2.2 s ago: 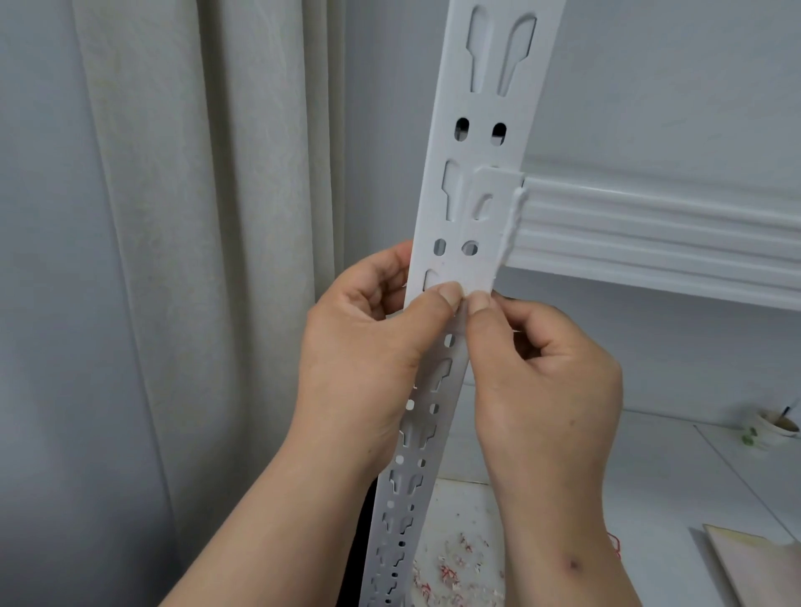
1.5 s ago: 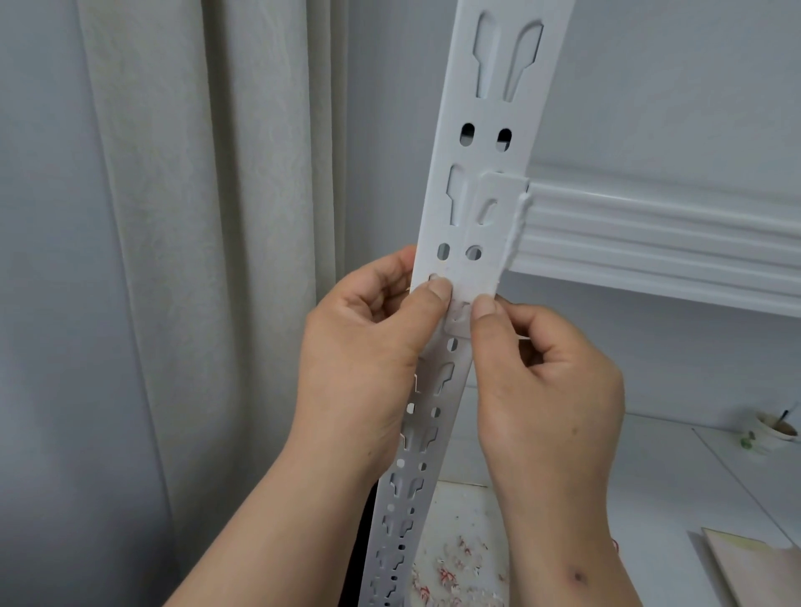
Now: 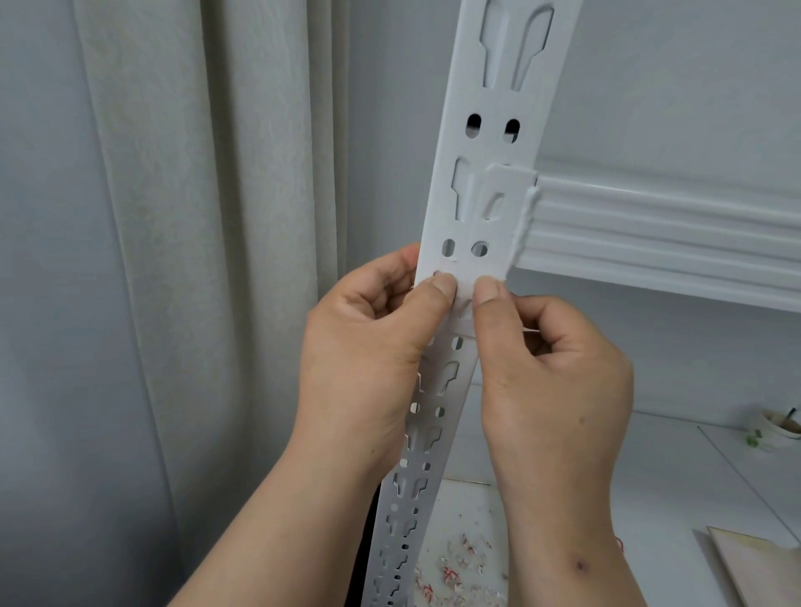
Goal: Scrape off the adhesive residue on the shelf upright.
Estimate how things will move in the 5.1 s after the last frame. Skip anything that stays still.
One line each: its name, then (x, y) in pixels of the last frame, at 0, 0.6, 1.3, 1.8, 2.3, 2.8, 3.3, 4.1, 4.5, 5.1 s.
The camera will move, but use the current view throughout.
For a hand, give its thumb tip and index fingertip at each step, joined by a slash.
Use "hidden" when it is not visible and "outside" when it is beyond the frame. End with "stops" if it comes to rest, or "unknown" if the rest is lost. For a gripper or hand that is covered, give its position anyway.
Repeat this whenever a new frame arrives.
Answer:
left hand: (450, 279)/(451, 249) (452, 275)/(451, 252) (452, 293)/(450, 249) (452, 290)/(450, 247) (466, 286)/(453, 247) (467, 304)/(455, 246) (464, 301)/(457, 249) (462, 312)/(455, 250) (461, 296)/(454, 248) (466, 302)/(458, 249)
right hand: (487, 273)/(474, 312) (488, 276)/(475, 310) (493, 277)/(475, 310) (491, 279)/(475, 307) (490, 280)/(475, 309) (493, 281)/(474, 309) (490, 282)/(474, 309) (487, 292)/(472, 303) (494, 279)/(482, 322) (489, 288)/(473, 320)

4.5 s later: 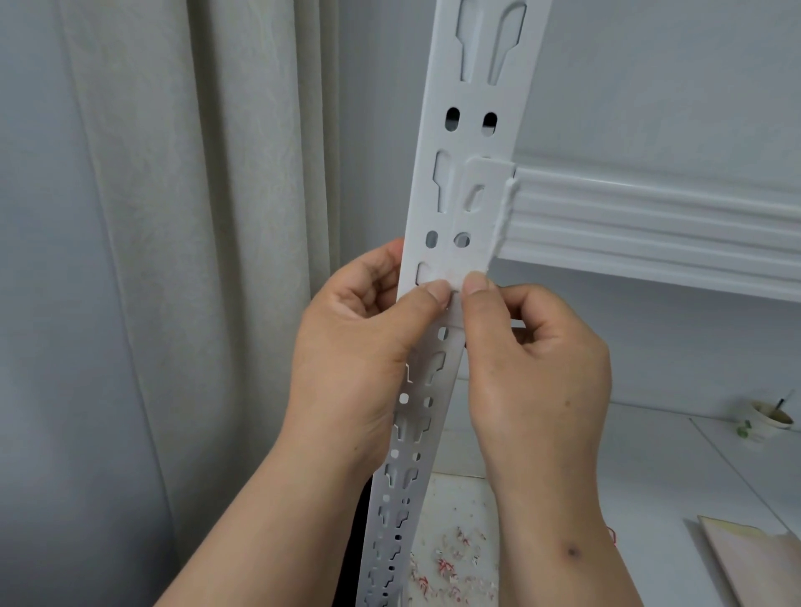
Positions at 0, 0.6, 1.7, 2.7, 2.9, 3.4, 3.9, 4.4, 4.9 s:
left hand: (446, 287)/(439, 241) (451, 292)/(442, 241) (440, 294)/(431, 241) (458, 394)/(485, 400) (484, 409)/(522, 447) (551, 464)/(541, 466) (559, 477)/(544, 478) (533, 476)/(527, 488) (531, 473)/(522, 502)
right hand: (477, 270)/(466, 313) (472, 278)/(457, 310) (468, 304)/(461, 293) (495, 380)/(477, 386) (506, 410)/(482, 427) (536, 460)/(523, 461) (543, 477)/(546, 474) (525, 479)/(540, 515) (535, 475)/(516, 505)

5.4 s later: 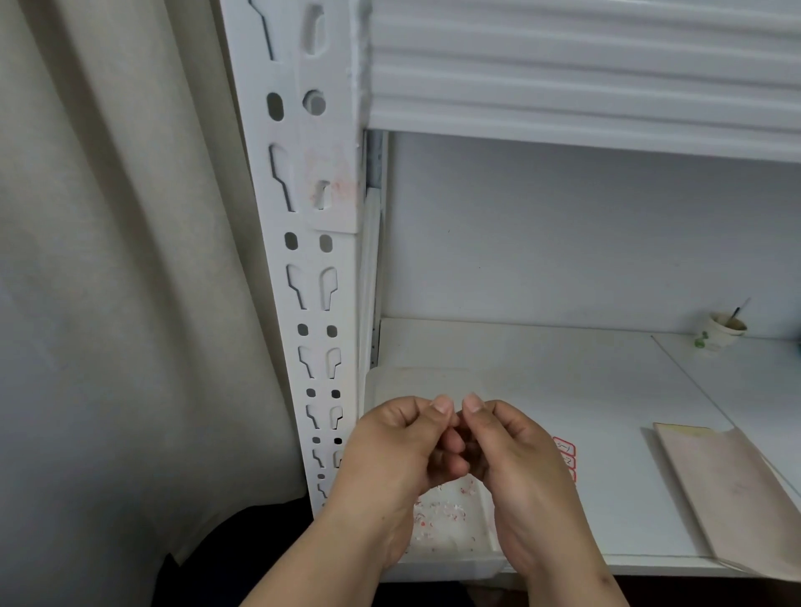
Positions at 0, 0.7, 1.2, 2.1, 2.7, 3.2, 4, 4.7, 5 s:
left hand: (447, 397)/(463, 423) (441, 403)/(459, 383) (448, 381)/(461, 405) (306, 217)/(230, 131) (320, 185)/(267, 136) (319, 168)/(275, 133) (317, 158)/(278, 136) (320, 116)/(285, 134) (320, 143)/(281, 137)
right hand: (461, 394)/(446, 432) (471, 398)/(452, 407) (454, 394)/(453, 418) (331, 187)/(351, 161) (347, 178)/(339, 139) (347, 173)/(346, 160) (342, 153)/(330, 170) (335, 121)/(329, 186) (342, 147)/(322, 178)

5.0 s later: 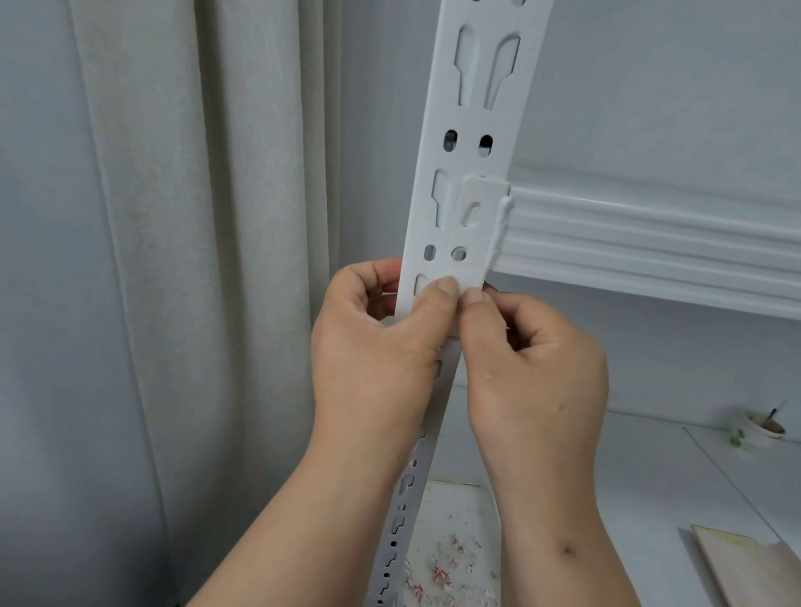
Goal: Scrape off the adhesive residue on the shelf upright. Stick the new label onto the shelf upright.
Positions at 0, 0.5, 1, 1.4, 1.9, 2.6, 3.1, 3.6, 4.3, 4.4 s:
sheet of red-bordered labels: (610, 559) (610, 559) (610, 559) (610, 559) (610, 559) (610, 559) (610, 559) (610, 559) (716, 590) (764, 604)
red-bordered label marked 2-12: hidden hidden hidden hidden hidden hidden hidden (573, 599) outside outside
left hand: (451, 273)/(420, 264) (447, 280)/(422, 266) (449, 303)/(417, 270) (448, 302)/(420, 270) (454, 316)/(421, 273) (403, 315)/(404, 296) (525, 489)/(546, 517) (515, 554)/(539, 547) (514, 563)/(527, 560) (515, 561)/(529, 560)
right hand: (471, 281)/(450, 298) (467, 290)/(449, 295) (467, 290)/(445, 289) (458, 296)/(448, 281) (460, 304)/(458, 278) (490, 357)/(466, 323) (522, 460)/(509, 478) outside/(567, 580) outside outside

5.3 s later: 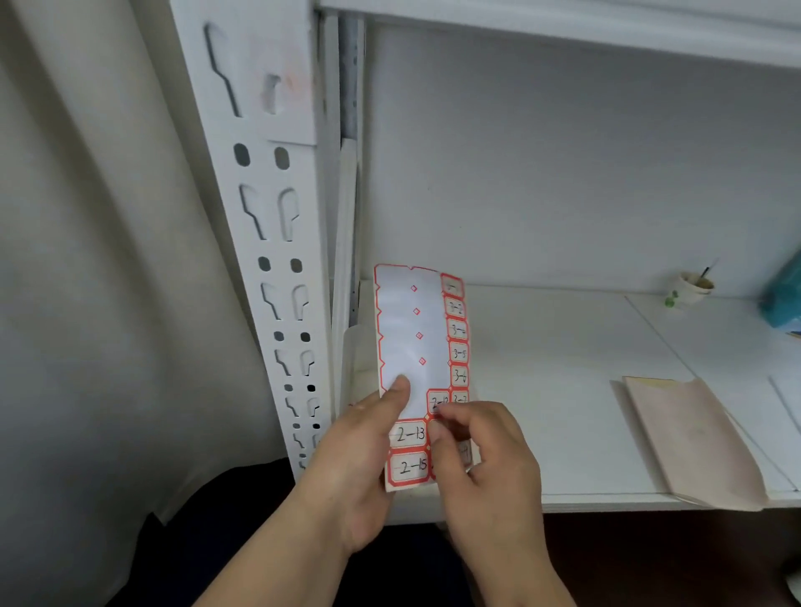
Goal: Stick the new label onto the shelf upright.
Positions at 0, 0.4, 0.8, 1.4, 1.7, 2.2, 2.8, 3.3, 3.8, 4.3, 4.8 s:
sheet of red-bordered labels: (424, 373) (399, 365) (403, 373) (421, 393) (419, 402) hidden hidden hidden hidden hidden (399, 398)
red-bordered label marked 2-12: (438, 402) (442, 403) (446, 406) (450, 419) hidden hidden hidden hidden hidden (443, 417) (474, 418)
left hand: (409, 383)/(443, 383) (414, 396)/(435, 390) (423, 393)/(438, 404) (439, 405)/(451, 413) (434, 408)/(447, 422) (432, 413)/(443, 419) (431, 412)/(438, 404) (425, 411)/(436, 401) (419, 405)/(427, 392) (412, 399)/(417, 382) (410, 398)/(362, 318)
right hand: (432, 421)/(434, 408) (421, 414)/(444, 401) (428, 408)/(442, 404) (449, 414)/(439, 426) (438, 417)/(435, 431) (448, 421)/(438, 446) (449, 420)/(440, 449) (445, 419)/(433, 438) (453, 417)/(436, 426) (442, 414)/(437, 430) (490, 409)/(476, 424)

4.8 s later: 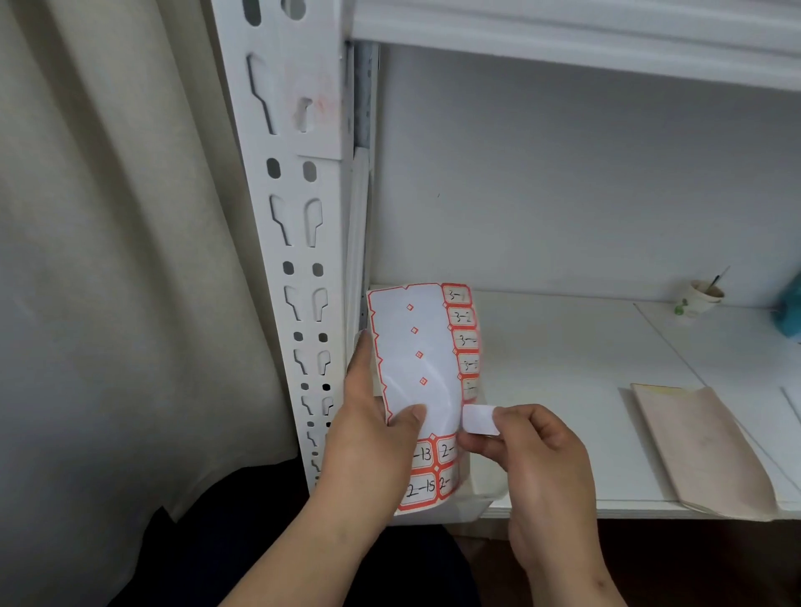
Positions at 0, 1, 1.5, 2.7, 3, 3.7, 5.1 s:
sheet of red-bordered labels: (423, 388) (418, 372) (442, 412) (533, 431) (533, 431) (533, 431) hidden
red-bordered label marked 2-12: (483, 419) (438, 403) (435, 408) (443, 421) (448, 418) (475, 358) (279, 47)
left hand: (421, 399)/(375, 321) (429, 392)/(450, 415) (424, 385)/(443, 398) (441, 451)/(454, 436) (446, 450)/(463, 433) (449, 363)/(464, 332) (271, 47)/outside
right hand: (498, 411)/(485, 425) (438, 430)/(431, 423) (486, 412)/(495, 402) (552, 437)/(552, 424) (496, 392)/(488, 386) (491, 355)/(493, 352) (308, 55)/(339, 25)

